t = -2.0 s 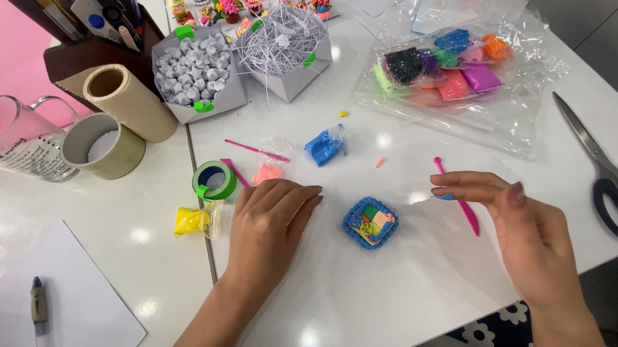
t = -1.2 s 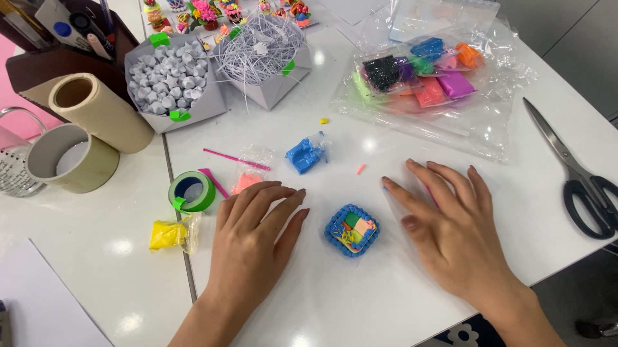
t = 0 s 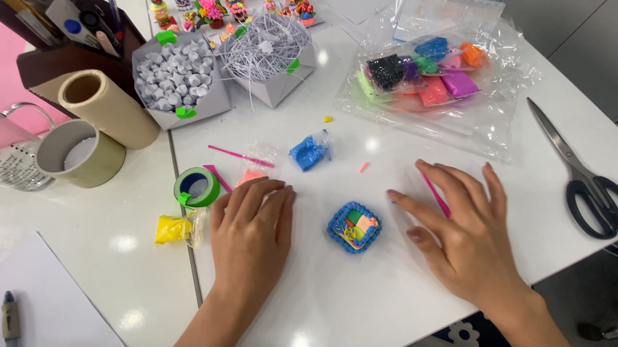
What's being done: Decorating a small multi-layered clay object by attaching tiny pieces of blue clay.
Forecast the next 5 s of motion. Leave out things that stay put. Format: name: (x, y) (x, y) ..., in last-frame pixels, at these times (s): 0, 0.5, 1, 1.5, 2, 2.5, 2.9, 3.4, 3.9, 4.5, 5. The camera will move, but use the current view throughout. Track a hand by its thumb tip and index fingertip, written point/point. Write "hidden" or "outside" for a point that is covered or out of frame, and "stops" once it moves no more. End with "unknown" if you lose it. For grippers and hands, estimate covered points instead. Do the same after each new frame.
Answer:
layered clay cake with blue beads: (354, 227) (354, 227) (354, 224) (354, 211) (345, 223) (349, 226) (348, 225) (349, 225) (352, 231) stops
tiny blue clay piece: (391, 199) (401, 208) (405, 218) (406, 217) (407, 217) (403, 217) (399, 221) (395, 222) (399, 221) (366, 220) hidden
left hand: (288, 195)/(290, 192) (285, 197)/(290, 188) (363, 251)/(347, 188) (316, 209)/(352, 199) (348, 242)/(343, 206) (351, 245)/(349, 211) (350, 244)/(348, 210) (351, 243)/(351, 209) (350, 248)/(355, 217) (352, 255)/(359, 220) (356, 252)/(361, 218)
right hand: (411, 227)/(391, 194) (432, 239)/(403, 206) (441, 252)/(406, 214) (442, 245)/(406, 214) (466, 224)/(411, 212) (455, 226)/(405, 214) (443, 221)/(404, 212) (404, 225)/(400, 219) (426, 215)/(401, 214) (453, 260)/(373, 228) (446, 287)/(375, 229)

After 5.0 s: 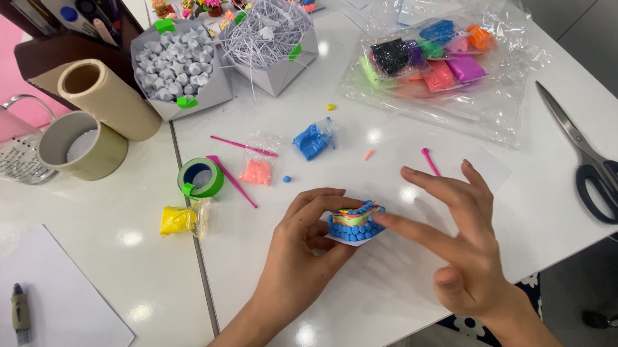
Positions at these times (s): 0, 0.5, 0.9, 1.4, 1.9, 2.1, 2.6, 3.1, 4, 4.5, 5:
layered clay cake with blue beads: (355, 223) (347, 198) (347, 198) (347, 198) (347, 198) (347, 198) (347, 198) (347, 198) (347, 198) (345, 197) (333, 190)
tiny blue clay piece: (287, 178) (299, 182) (308, 185) (383, 261) (384, 260) (386, 257) (384, 260) hidden hidden hidden (290, 173)
tiny blue clay piece: hidden hidden hidden hidden hidden hidden hidden (414, 199) (393, 193) (399, 203) (397, 209)
left hand: (358, 243)/(362, 208) (306, 195)/(293, 154) (306, 190)/(303, 183) (374, 257)/(380, 263) (375, 260)/(379, 261) (371, 257)/(379, 255) (377, 259)/(382, 258) (319, 207)/(325, 195) (283, 178)/(284, 177) (352, 218)/(341, 161) (342, 226)/(340, 180)
right hand: (450, 276)/(377, 219) (499, 249)/(412, 195) (422, 223)/(403, 200) (380, 264)/(382, 250) (384, 261)/(390, 253) (404, 256)/(408, 249) (388, 257)/(391, 250) (415, 204)/(413, 187) (410, 215)/(399, 191) (418, 225)/(403, 199) (410, 229)/(396, 202)

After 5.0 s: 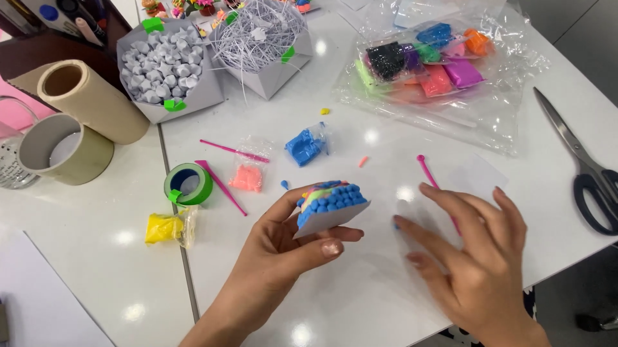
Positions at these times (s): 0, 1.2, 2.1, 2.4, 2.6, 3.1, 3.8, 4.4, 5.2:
layered clay cake with blue beads: (331, 204) (339, 231) (345, 238) (345, 240) (345, 240) (347, 236) (353, 203) stops
tiny blue clay piece: (285, 184) (285, 184) (285, 184) (285, 184) (285, 184) (285, 184) hidden hidden (405, 220)
tiny blue clay piece: (397, 226) hidden (364, 224) (361, 225) (359, 225) hidden hidden hidden hidden
left hand: (340, 245)/(338, 194) (343, 248)/(343, 215) (349, 254)/(352, 217) (352, 255)/(352, 217) (352, 255)/(354, 218) (353, 253)/(350, 215) (289, 193)/(287, 175) (370, 265)/(365, 242) (361, 227)/(348, 168)
right hand: (411, 248)/(397, 218) (424, 277)/(383, 233) (488, 294)/(374, 231) (475, 304)/(369, 232) (468, 307)/(368, 232) (491, 317)/(384, 224) (511, 277)/(413, 211) (380, 268)/(379, 251) (416, 229)/(406, 213)

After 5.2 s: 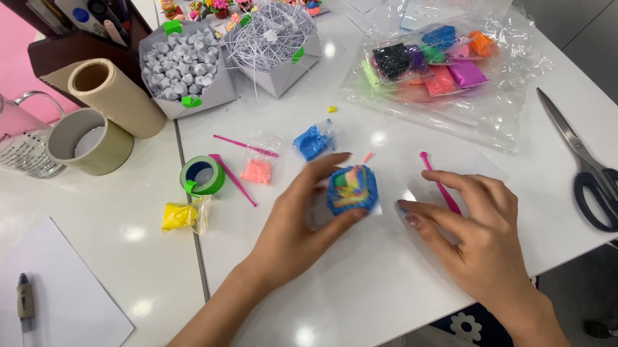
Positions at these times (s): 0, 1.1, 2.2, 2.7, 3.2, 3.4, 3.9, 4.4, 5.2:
layered clay cake with blue beads: (352, 190) (328, 189) (322, 187) (327, 192) (329, 194) (328, 195) (329, 198) (329, 199) (338, 207)
tiny blue clay piece: (403, 209) (410, 223) (399, 230) (396, 237) (387, 235) (388, 236) (387, 241) (383, 243) (393, 214)
left hand: (360, 213)/(349, 158) (332, 207)/(325, 176) (329, 205)/(321, 174) (333, 208)/(327, 179) (333, 210)/(330, 181) (333, 211)/(332, 182) (335, 211)/(333, 185) (336, 212)/(334, 185) (341, 223)/(347, 191)
right hand: (413, 217)/(404, 202) (456, 245)/(416, 216) (440, 268)/(403, 226) (478, 261)/(414, 226) (434, 263)/(390, 229) (432, 266)/(390, 230) (472, 256)/(403, 232) (439, 254)/(391, 240) (398, 213)/(396, 200)

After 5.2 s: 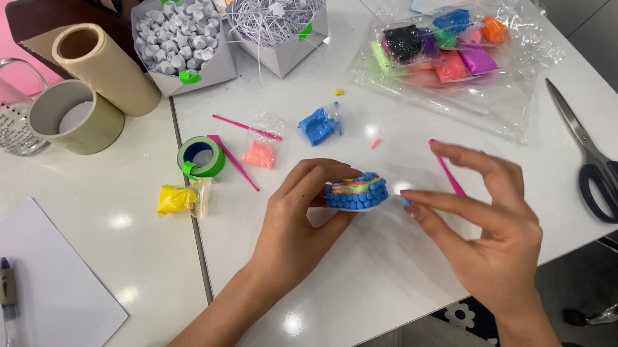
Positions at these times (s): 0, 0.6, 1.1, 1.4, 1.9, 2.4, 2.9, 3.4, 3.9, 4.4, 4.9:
layered clay cake with blue beads: (355, 192) (359, 202) (364, 199) (368, 197) (395, 217) stops
small bag of blue clay: (319, 126) (319, 126) (319, 126) (319, 126) (323, 129) (379, 167) (423, 204) (401, 190) stops
tiny blue clay piece: (406, 202) (378, 187) hidden hidden hidden hidden hidden hidden hidden hidden hidden
left hand: (349, 210)/(357, 177) (358, 218)/(368, 183) (356, 218)/(367, 182) (361, 220)/(367, 184) (346, 143)/(330, 100) (402, 184)/(390, 123) (408, 212)/(431, 160) (387, 204)/(397, 161) (389, 206)/(394, 170) stops
right hand: (410, 201)/(409, 187) (396, 195)/(382, 180) (447, 236)/(392, 192) (495, 223)/(438, 180) (498, 209)/(439, 185) (453, 186)/(437, 177) (449, 214)/(445, 221) (483, 180)/(438, 175) (433, 197)/(419, 179) (431, 202)/(420, 177) (429, 210)/(430, 196)

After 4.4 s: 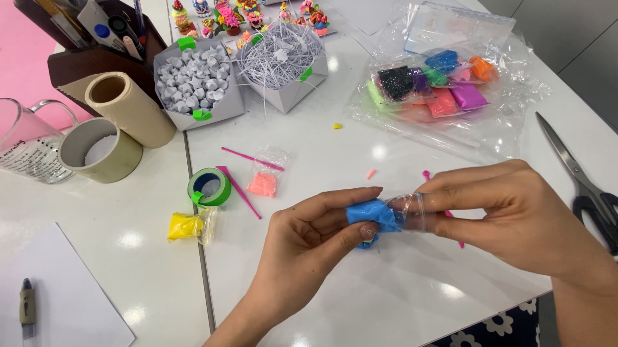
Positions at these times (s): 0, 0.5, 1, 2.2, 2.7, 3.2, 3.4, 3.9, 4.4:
small bag of blue clay: (382, 215) (383, 216) (385, 231) (380, 226) (382, 222) (380, 208) (379, 209) (381, 213) (385, 226)
left hand: (372, 231)/(379, 194) (374, 231)/(377, 196) (375, 243)/(383, 211) (375, 233)/(385, 205) (374, 232)/(381, 201) (364, 222)/(370, 189) (366, 222)/(371, 189) (374, 226)/(377, 194) (384, 243)/(384, 204)
right hand: (413, 228)/(401, 205) (411, 235)/(412, 222) (408, 241)/(418, 227) (408, 232)/(405, 219) (416, 224)/(404, 219) (416, 219)/(393, 198) (413, 221)/(395, 196) (410, 228)/(400, 201) (412, 248)/(402, 226)

